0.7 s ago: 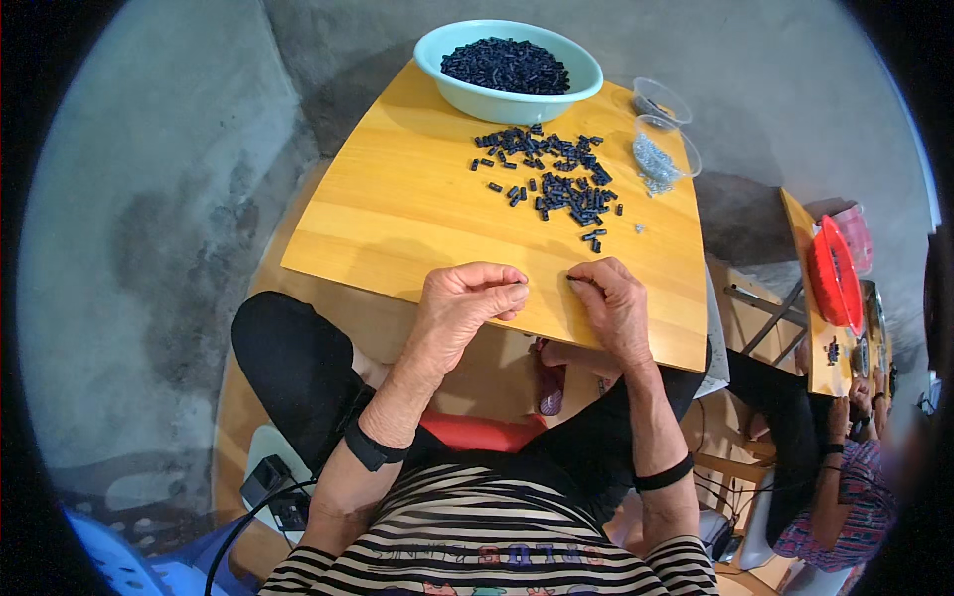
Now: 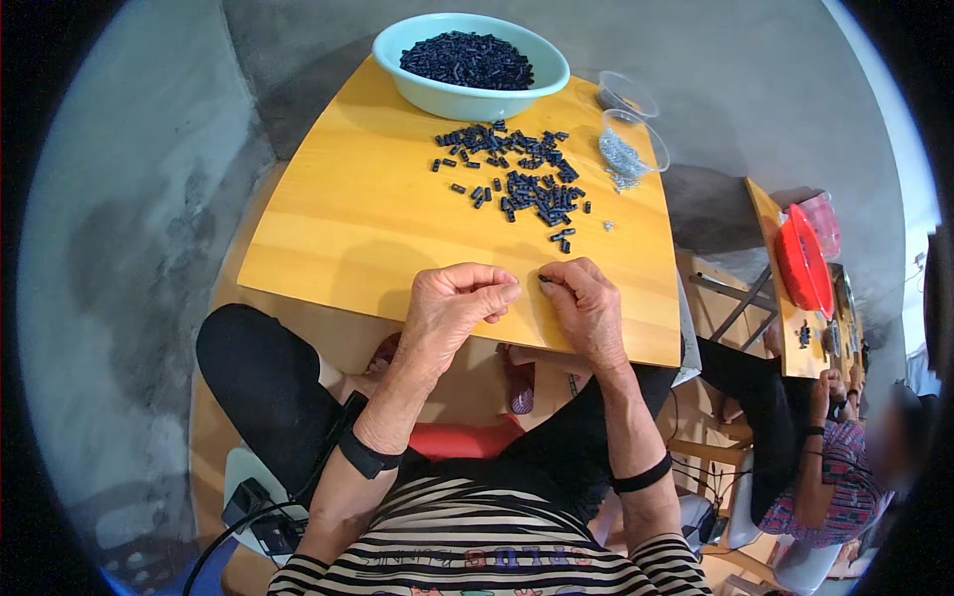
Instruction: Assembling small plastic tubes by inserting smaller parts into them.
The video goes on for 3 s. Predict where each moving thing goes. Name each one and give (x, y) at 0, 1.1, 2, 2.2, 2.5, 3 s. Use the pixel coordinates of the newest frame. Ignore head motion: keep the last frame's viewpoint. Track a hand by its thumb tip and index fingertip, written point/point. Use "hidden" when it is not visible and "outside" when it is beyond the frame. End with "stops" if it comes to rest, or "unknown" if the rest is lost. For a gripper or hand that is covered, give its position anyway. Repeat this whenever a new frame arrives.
small grey plastic insert: (608, 228) (608, 228) (606, 232) (608, 240) (591, 257) (543, 306)
left hand: (511, 289)/(509, 283) (519, 303)/(523, 301) (521, 303)/(523, 301) (520, 302)/(526, 297) stops
right hand: (551, 284)/(550, 274) (627, 239)/(627, 230) (613, 237)/(618, 236) (618, 239)/(622, 240) (611, 275)/(607, 280) (554, 299)/(542, 288)

